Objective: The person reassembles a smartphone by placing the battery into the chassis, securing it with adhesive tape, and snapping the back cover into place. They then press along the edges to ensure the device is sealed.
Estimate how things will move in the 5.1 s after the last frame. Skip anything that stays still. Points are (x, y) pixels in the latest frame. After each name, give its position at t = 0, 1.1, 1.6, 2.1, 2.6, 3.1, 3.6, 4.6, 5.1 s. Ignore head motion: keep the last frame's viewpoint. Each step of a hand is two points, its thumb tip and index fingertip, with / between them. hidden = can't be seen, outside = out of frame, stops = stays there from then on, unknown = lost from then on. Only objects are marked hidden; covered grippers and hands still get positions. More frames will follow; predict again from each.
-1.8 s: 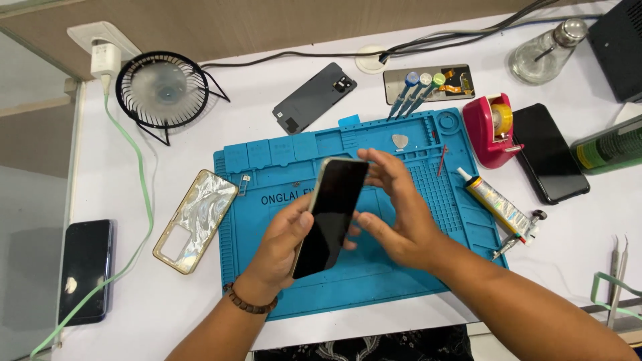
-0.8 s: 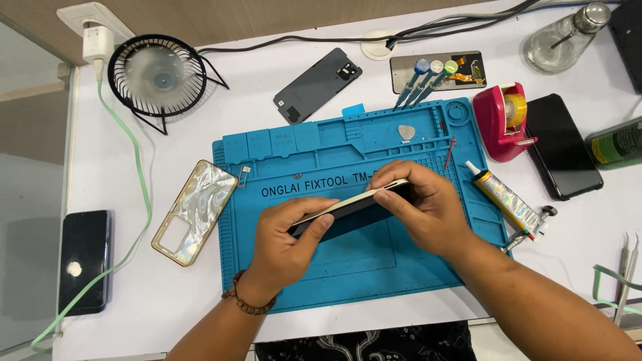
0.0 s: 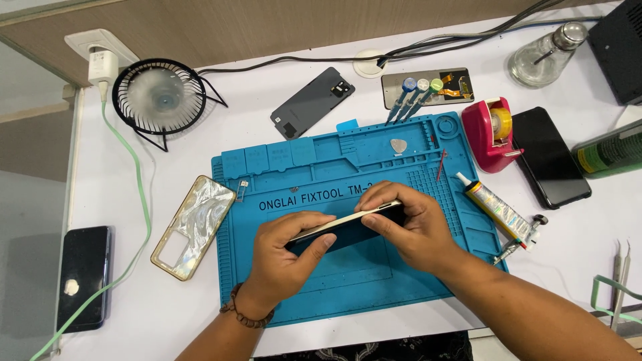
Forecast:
gold-framed smartphone with black screen: (345, 227) (345, 229) (345, 230) (344, 228) (346, 230) (342, 228) (344, 229) (329, 220) (332, 220)
left hand: (334, 236)/(334, 219) (333, 235)/(336, 222) (333, 236)/(336, 222) (332, 235)/(335, 220) (333, 236)/(336, 222) (329, 234)/(331, 221) (330, 233)/(329, 220) (303, 219)/(303, 208) (308, 213)/(309, 203)
right hand: (365, 218)/(362, 211) (363, 227)/(359, 213) (363, 224)/(358, 218) (367, 220)/(358, 215) (364, 224)/(361, 217) (377, 217)/(359, 214) (357, 227)/(358, 216) (425, 174)/(404, 155) (388, 193)/(364, 175)

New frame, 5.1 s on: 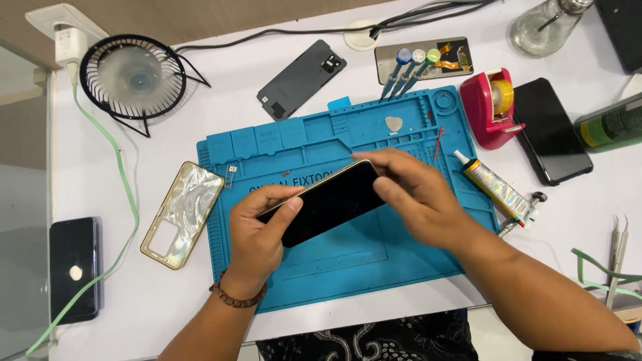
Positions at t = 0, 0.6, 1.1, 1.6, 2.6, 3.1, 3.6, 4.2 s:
gold-framed smartphone with black screen: (323, 204) (340, 190) (336, 190) (335, 173) (344, 207) (338, 223) (334, 211) (331, 213)
left hand: (299, 197)/(299, 187) (280, 201)/(289, 185) (274, 206)/(277, 181) (281, 192)/(288, 177) (325, 212)/(320, 200) (327, 223)/(330, 218) (320, 216)/(320, 208) (321, 214)/(321, 203)
right hand: (381, 174)/(356, 155) (399, 161)/(374, 153) (392, 168)/(375, 161) (395, 157)/(385, 152) (376, 194)/(369, 182) (338, 224)/(331, 215) (352, 205)/(346, 203) (339, 209)/(333, 207)

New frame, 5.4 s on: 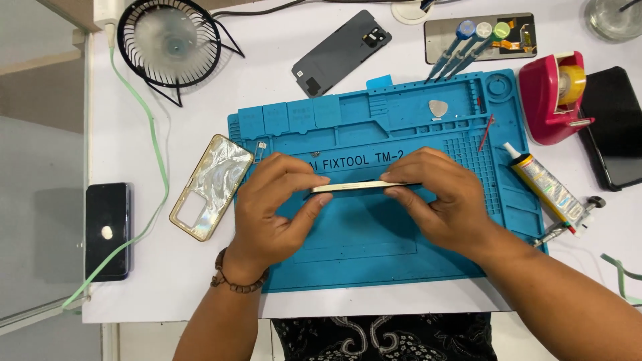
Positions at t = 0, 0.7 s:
left hand: (328, 189)/(332, 183) (328, 194)/(318, 171)

